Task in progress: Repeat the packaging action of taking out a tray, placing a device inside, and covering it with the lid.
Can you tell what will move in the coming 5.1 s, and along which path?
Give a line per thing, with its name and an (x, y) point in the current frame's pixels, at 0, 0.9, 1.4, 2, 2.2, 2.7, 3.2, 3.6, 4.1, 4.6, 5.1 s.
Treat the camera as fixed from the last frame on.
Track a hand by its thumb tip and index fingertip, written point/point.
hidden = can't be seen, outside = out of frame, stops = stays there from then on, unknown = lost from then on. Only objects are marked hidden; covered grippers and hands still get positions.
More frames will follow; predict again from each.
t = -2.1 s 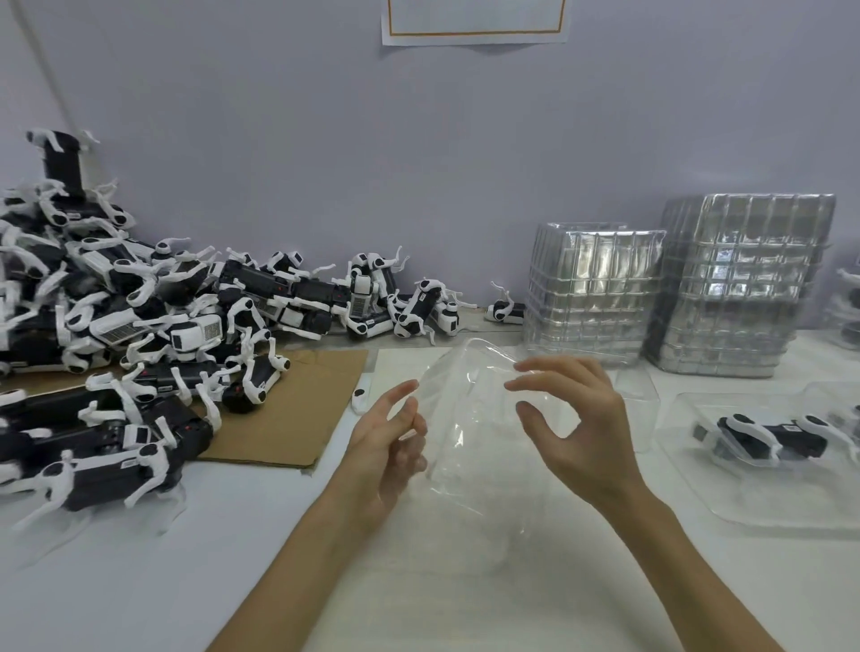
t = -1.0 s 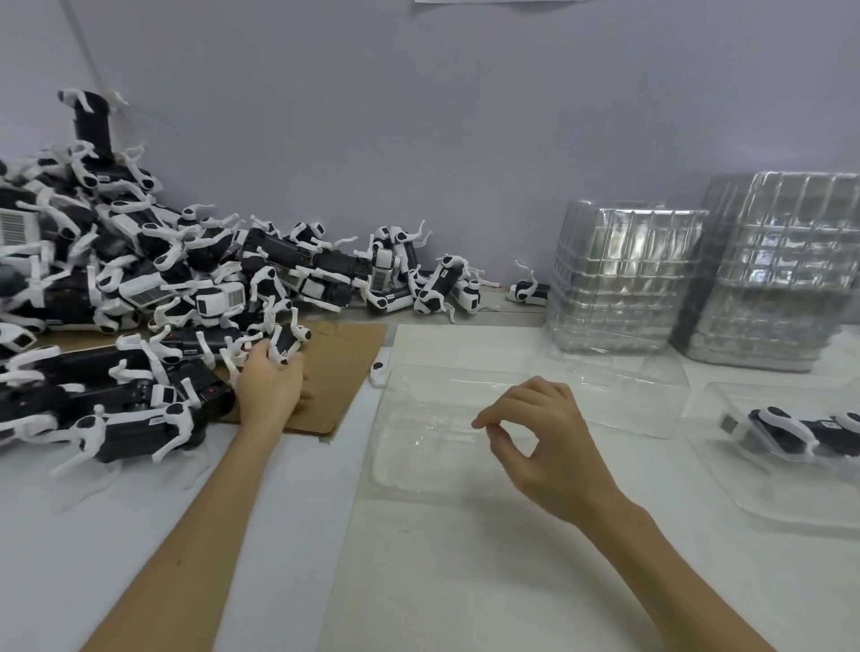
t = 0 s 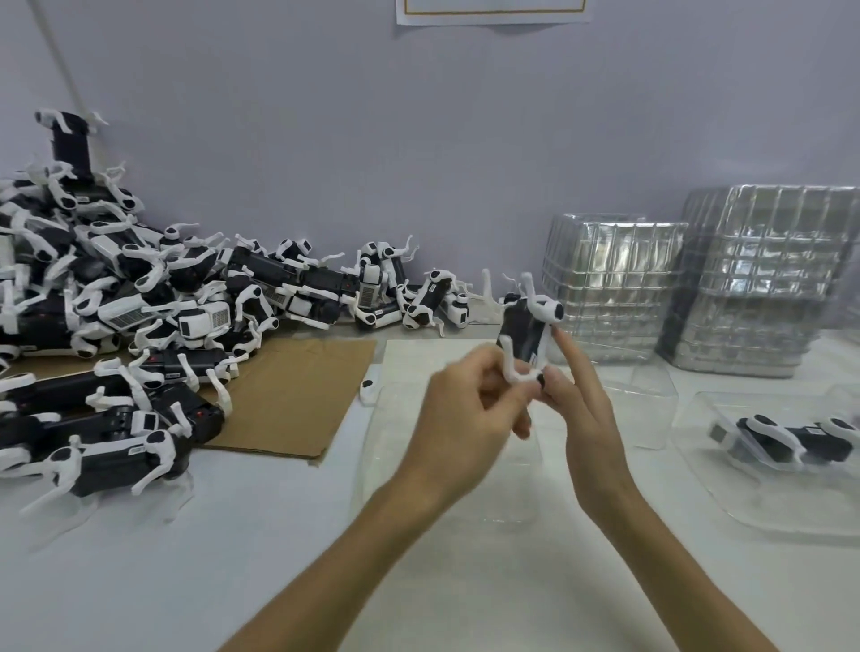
clear plastic tray: (450, 450) (474, 475) (477, 479) (487, 489) (485, 475) (487, 466) (467, 403) (464, 399) (472, 401) (470, 407) (454, 408)
black and white robot dog: (524, 332) (550, 354) (487, 435) (492, 450) (491, 442) (487, 438) (470, 398) (467, 391) (473, 393) (470, 395) (460, 395)
left hand: (531, 378)/(523, 384) (412, 421)/(423, 389) (411, 420)/(429, 391) (423, 424)/(449, 410) (424, 420)/(441, 395) (434, 431)/(430, 405) (433, 406)/(394, 346) (453, 429)/(389, 346) (454, 415)/(403, 360) (434, 409)/(404, 379) (452, 404)/(390, 382)
right hand: (541, 366)/(546, 319) (557, 368)/(565, 324) (496, 424)/(484, 406) (505, 434)/(488, 418) (507, 426)/(498, 417) (530, 419)/(516, 390) (517, 398)/(516, 373) (514, 403)/(522, 359) (529, 386)/(538, 357) (519, 387)/(542, 355) (472, 438)/(487, 417)

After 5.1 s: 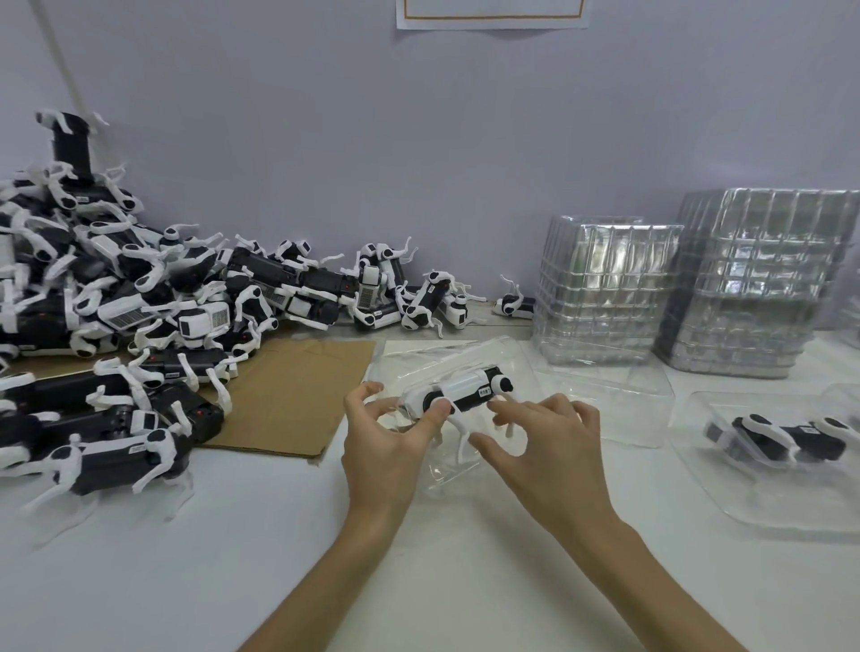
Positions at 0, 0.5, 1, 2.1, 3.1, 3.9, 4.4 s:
clear plastic tray: (454, 406) (475, 409) (457, 397) (523, 471) (769, 464) (768, 452) (768, 452)
black and white robot dog: (460, 394) (482, 401) (456, 386) (513, 451) (794, 434) (783, 431) (783, 431)
clear plastic tray: (607, 398) (607, 398) (607, 398) (607, 398) (607, 398) (595, 389) (468, 407)
clear tray with robot dog: (782, 446) (782, 446) (782, 446) (782, 446) outside hidden hidden
left hand: (452, 402)/(390, 381) (482, 422)/(420, 380) (453, 392)/(379, 368) (435, 417)/(444, 389) (441, 434)/(441, 411) (440, 436)/(440, 417) (407, 393)/(412, 413)
right hand: (471, 436)/(486, 416) (469, 430)/(491, 419) (486, 428)/(486, 419) (435, 476)/(416, 422) (697, 464)/(671, 445) (595, 415)/(584, 366) (549, 446)/(492, 445)

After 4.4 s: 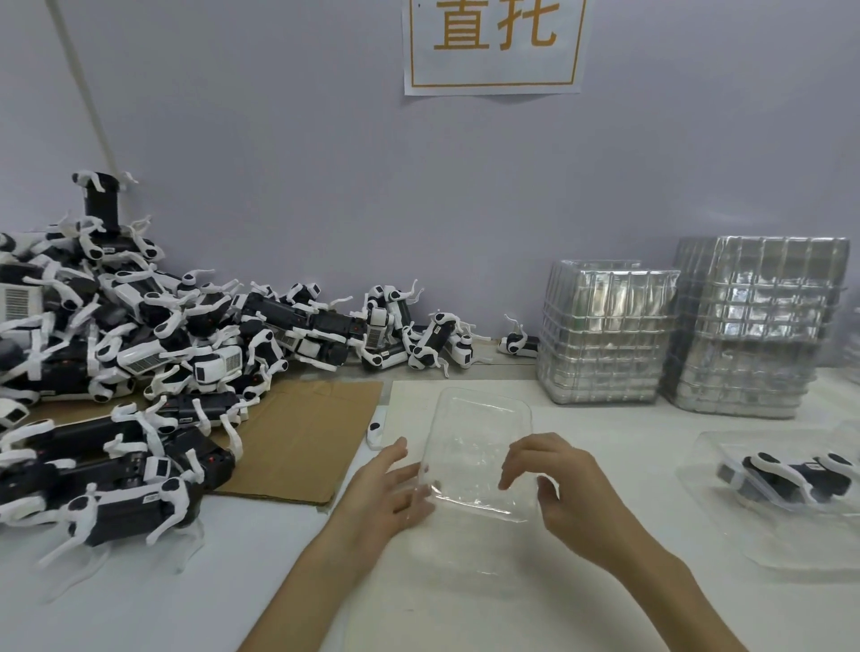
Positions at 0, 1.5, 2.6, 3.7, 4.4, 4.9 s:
clear plastic tray: (477, 460) (451, 411) (479, 492) (486, 499) (497, 511) (500, 511)
black and white robot dog: (202, 456) (202, 456) (293, 434) (567, 408) (510, 469) (513, 478)
left hand: (416, 439)/(421, 459) (437, 437)/(406, 424) (305, 417)/(313, 431) (431, 455)/(427, 422) (442, 473)/(460, 437) (441, 477)/(463, 453)
right hand: (557, 493)/(501, 493) (521, 447)/(516, 427) (548, 452)/(548, 442) (563, 428)/(580, 383) (535, 460)/(530, 455) (533, 466)/(532, 464)

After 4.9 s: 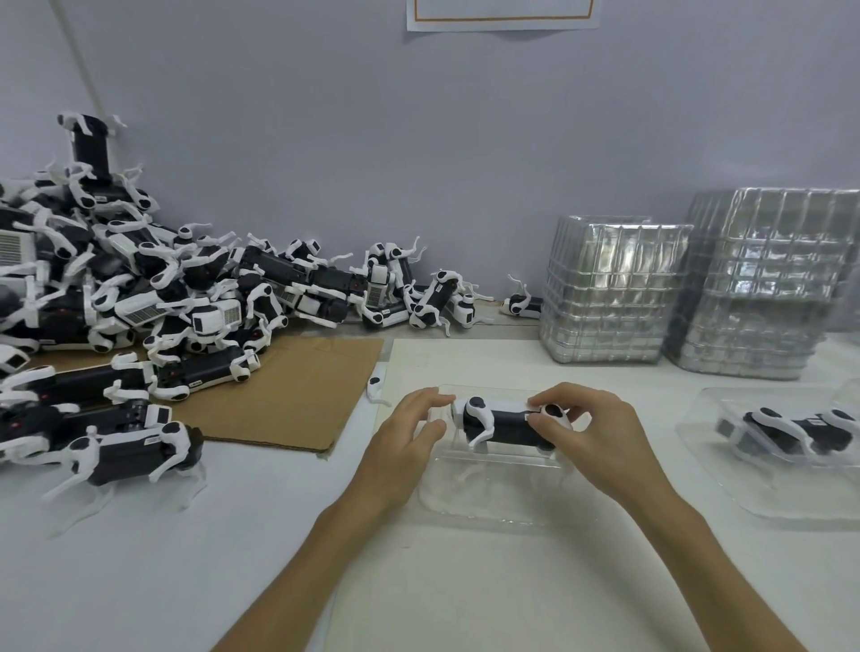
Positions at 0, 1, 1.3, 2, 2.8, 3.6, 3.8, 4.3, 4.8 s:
clear plastic tray: (497, 457) (493, 390) (489, 398) (474, 398) (482, 402) (494, 392) (486, 395) (466, 393) (530, 436)
black and white robot dog: (511, 425) (494, 386) (491, 391) (478, 387) (483, 391) (488, 388) (484, 390) (466, 390) (525, 416)
left hand: (439, 424)/(462, 402) (464, 418)/(417, 353) (465, 433)/(418, 363) (462, 424)/(408, 371) (463, 424)/(403, 368) (490, 431)/(427, 367) (483, 429)/(411, 365) (442, 407)/(388, 373) (431, 395)/(431, 371)
right hand: (531, 416)/(531, 413) (539, 404)/(565, 331) (532, 408)/(550, 354) (510, 419)/(538, 367) (533, 397)/(575, 362) (518, 478)/(468, 428) (503, 480)/(468, 434) (498, 450)/(470, 427) (493, 438)/(470, 411)

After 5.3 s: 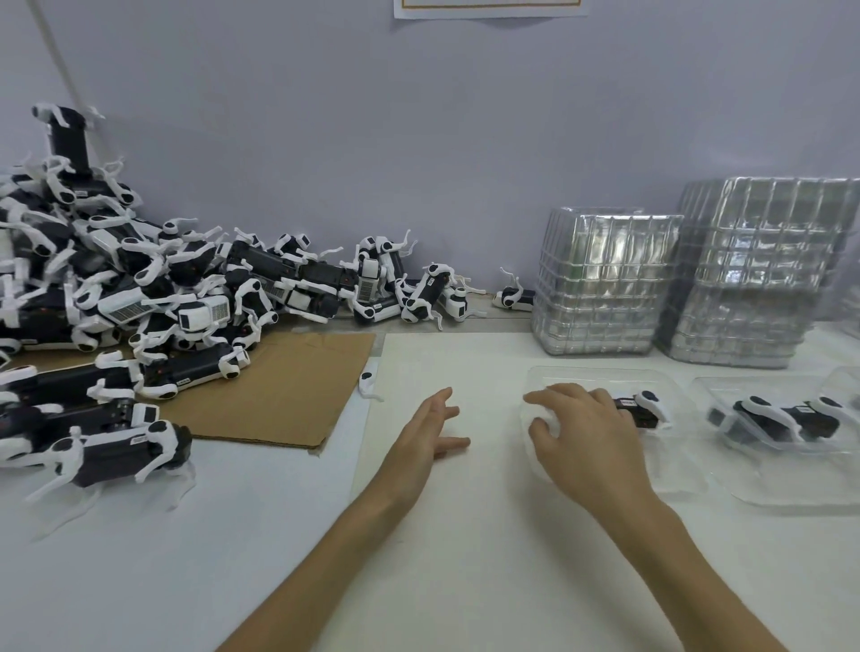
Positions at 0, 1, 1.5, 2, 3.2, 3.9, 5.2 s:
clear plastic tray: (777, 438) (777, 438) outside hidden hidden hidden hidden
black and white robot dog: (786, 418) (786, 418) outside hidden hidden hidden hidden
clear plastic tray: (611, 430) (718, 431) (794, 437) (779, 426) stops
black and white robot dog: (621, 411) (711, 405) (792, 408) stops
small stack of nested clear trays: (614, 235) (614, 235) (614, 235) (614, 235) (623, 180) (637, 191) (450, 368)
left hand: (438, 399)/(457, 383) (439, 397)/(453, 385) (445, 401)/(460, 386) (446, 398)/(462, 392) (446, 412)/(465, 407) (448, 412)/(468, 410) (451, 403)/(455, 410)
right hand: (539, 414)/(525, 391) (609, 385)/(613, 374) (711, 384)/(694, 374) (654, 343)/(647, 334) (602, 224)/(595, 153) (626, 224)/(607, 167) (456, 446)/(477, 377)

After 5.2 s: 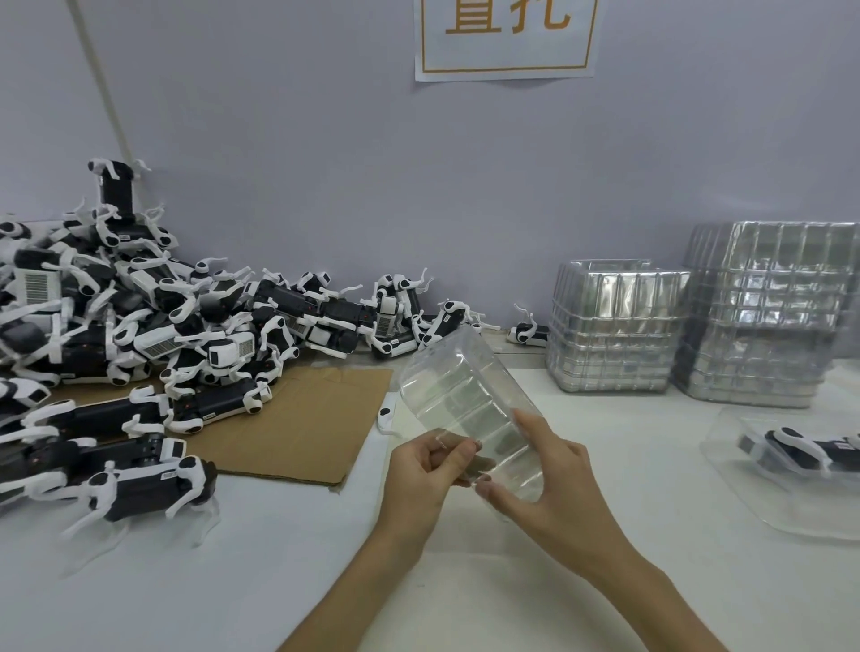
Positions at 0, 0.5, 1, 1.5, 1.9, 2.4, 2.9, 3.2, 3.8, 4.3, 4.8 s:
small stack of nested clear trays: (473, 410) (482, 410) (505, 415) (501, 415) (490, 416) (489, 411) (502, 412) (685, 337) (635, 253) (619, 273) (619, 273)
clear plastic tray: hidden hidden hidden hidden hidden hidden hidden (464, 410) (458, 413) (429, 413) (453, 412)
clear plastic tray: hidden hidden hidden hidden hidden hidden hidden hidden hidden (446, 402) (508, 380)
left hand: (471, 442)/(475, 450) (477, 438)/(474, 454) (474, 436)/(498, 429) (476, 430)/(497, 429) (498, 459)/(508, 437) (495, 453)/(510, 455) (486, 457)/(496, 464) (453, 458)/(462, 467) (454, 448)/(461, 457) (465, 442)/(441, 466) (461, 446)/(457, 465)
right hand: (478, 488)/(498, 418) (480, 473)/(500, 434) (500, 447)/(511, 420) (509, 447)/(509, 422) (472, 493)/(505, 414) (484, 479)/(516, 385) (502, 463)/(537, 380) (633, 374)/(719, 330) (675, 284)/(666, 227) (441, 444)/(461, 418) (534, 319)/(531, 316)

